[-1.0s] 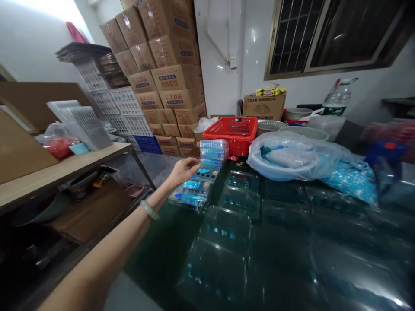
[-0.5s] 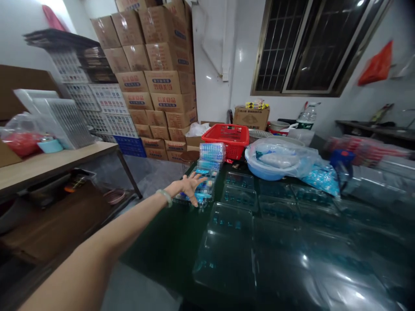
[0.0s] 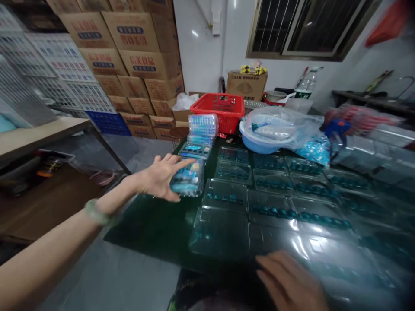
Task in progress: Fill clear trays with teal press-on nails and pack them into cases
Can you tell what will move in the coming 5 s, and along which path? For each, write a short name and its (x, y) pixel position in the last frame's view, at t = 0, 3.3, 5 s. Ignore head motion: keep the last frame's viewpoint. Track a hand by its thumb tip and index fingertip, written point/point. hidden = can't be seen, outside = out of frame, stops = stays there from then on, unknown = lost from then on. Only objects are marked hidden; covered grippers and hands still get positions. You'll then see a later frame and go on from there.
clear case with blue contents: (184, 177) (152, 224) (152, 224)
clear tray with teal nails: (219, 233) (219, 233) outside
left hand: (180, 197)/(194, 161) (213, 284)/(213, 287) outside/(50, 282)

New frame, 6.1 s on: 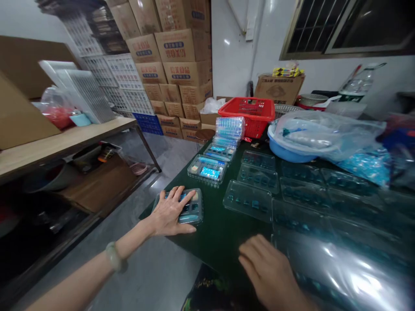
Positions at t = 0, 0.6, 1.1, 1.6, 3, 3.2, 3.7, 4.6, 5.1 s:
clear case with blue contents: (207, 170) (207, 170) (207, 170) (207, 170) (207, 170) (207, 170) (207, 170) (205, 166) (179, 161)
clear tray with teal nails: (181, 204) (176, 211) stops
clear tray with teal nails: (248, 200) (243, 197) (218, 232) (154, 164) (201, 150) (206, 152) (207, 163) (205, 163) (180, 160)
left hand: (192, 229)/(194, 192) (238, 238)/(235, 226) (198, 225)/(201, 201) (132, 152)/(162, 145) (179, 134)/(193, 138) (192, 148)/(192, 159) (199, 160)/(194, 158) (210, 168)/(215, 148) (176, 153)/(194, 160)
right hand: (246, 250)/(242, 255) (252, 212)/(248, 216) (225, 265)/(221, 276) (229, 196)/(223, 192) (222, 160)/(218, 152) (221, 157)/(218, 158) (219, 169)/(225, 161) (224, 166)/(224, 166) (217, 174)/(213, 171)

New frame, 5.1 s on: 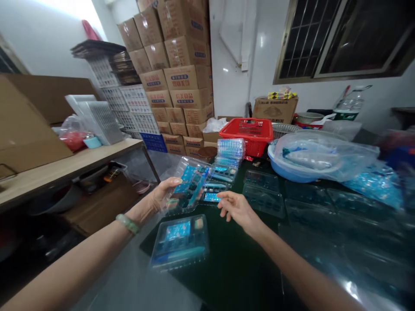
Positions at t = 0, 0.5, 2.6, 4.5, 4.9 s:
clear case with blue contents: (185, 187) (177, 226) (182, 234) stops
clear tray with teal nails: (185, 185) (177, 223) hidden (180, 233) (180, 233)
clear tray with teal nails: (264, 201) (264, 201) (170, 227) (212, 186) (218, 164)
left hand: (182, 181)/(199, 185) (174, 249)/(182, 204) (137, 217)/(180, 198) (220, 198)/(226, 173) (225, 181)/(223, 151)
right hand: (221, 199)/(218, 195) (255, 216)/(251, 211) (230, 278)/(216, 254) (262, 267)/(250, 243) (252, 221)/(248, 204)

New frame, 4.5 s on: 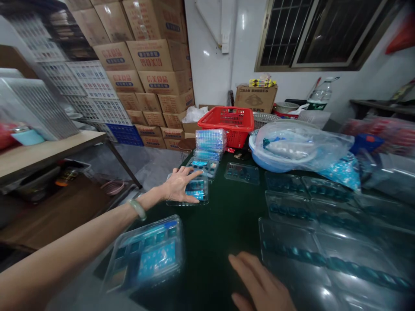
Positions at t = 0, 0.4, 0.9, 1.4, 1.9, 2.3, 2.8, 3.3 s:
clear case with blue contents: (189, 193) (189, 193) (189, 193) (189, 193) (189, 193) (189, 193) (187, 196) (179, 195)
clear tray with teal nails: (190, 186) (195, 162) (197, 168) (195, 177) (190, 179) (191, 185) (191, 190) (183, 188)
left hand: (197, 201)/(204, 172) (200, 183)/(198, 147) (203, 191)/(200, 156) (178, 167)/(200, 168) (174, 177)/(174, 181) (176, 180)/(172, 183) (190, 199)/(192, 179) (184, 205)/(188, 174)
right hand: (242, 282)/(229, 255) (231, 232)/(226, 210) (217, 213)/(218, 196) (207, 201)/(199, 186) (203, 179)/(204, 174) (202, 178)/(205, 174) (203, 182)/(208, 177) (209, 186)/(212, 181)

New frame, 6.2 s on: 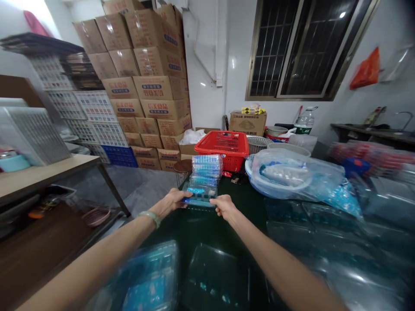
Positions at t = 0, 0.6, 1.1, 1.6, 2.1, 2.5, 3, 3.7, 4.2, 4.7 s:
clear case with blue contents: (198, 198) (194, 233) (135, 268) (138, 271) (139, 279) (137, 283) (137, 284) (136, 293) stops
left hand: (192, 191)/(191, 192) (172, 235)/(174, 238) (104, 279)/(104, 257) unknown
right hand: (213, 197)/(213, 198) (223, 235)/(222, 228) (171, 261)/(173, 253) (169, 267)/(177, 259) (170, 265)/(176, 257) (180, 248)/(176, 245) (176, 255)/(170, 243) (152, 257)/(150, 257) (147, 256)/(147, 261) (153, 262)/(149, 267)

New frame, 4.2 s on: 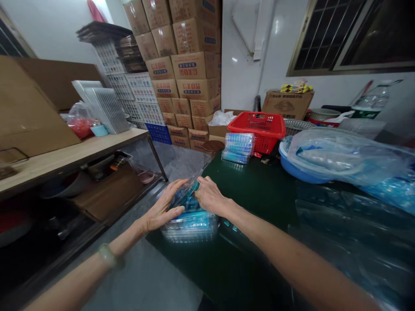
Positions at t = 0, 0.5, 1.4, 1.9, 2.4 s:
left hand: (183, 207)/(188, 182) (186, 207)/(190, 182) (188, 207)/(192, 183) (188, 207)/(192, 183) (191, 231)/(201, 195)
right hand: (196, 195)/(196, 198) (200, 200)/(197, 203) (204, 201)/(201, 202) (203, 200)/(200, 202) (227, 195)/(221, 194)

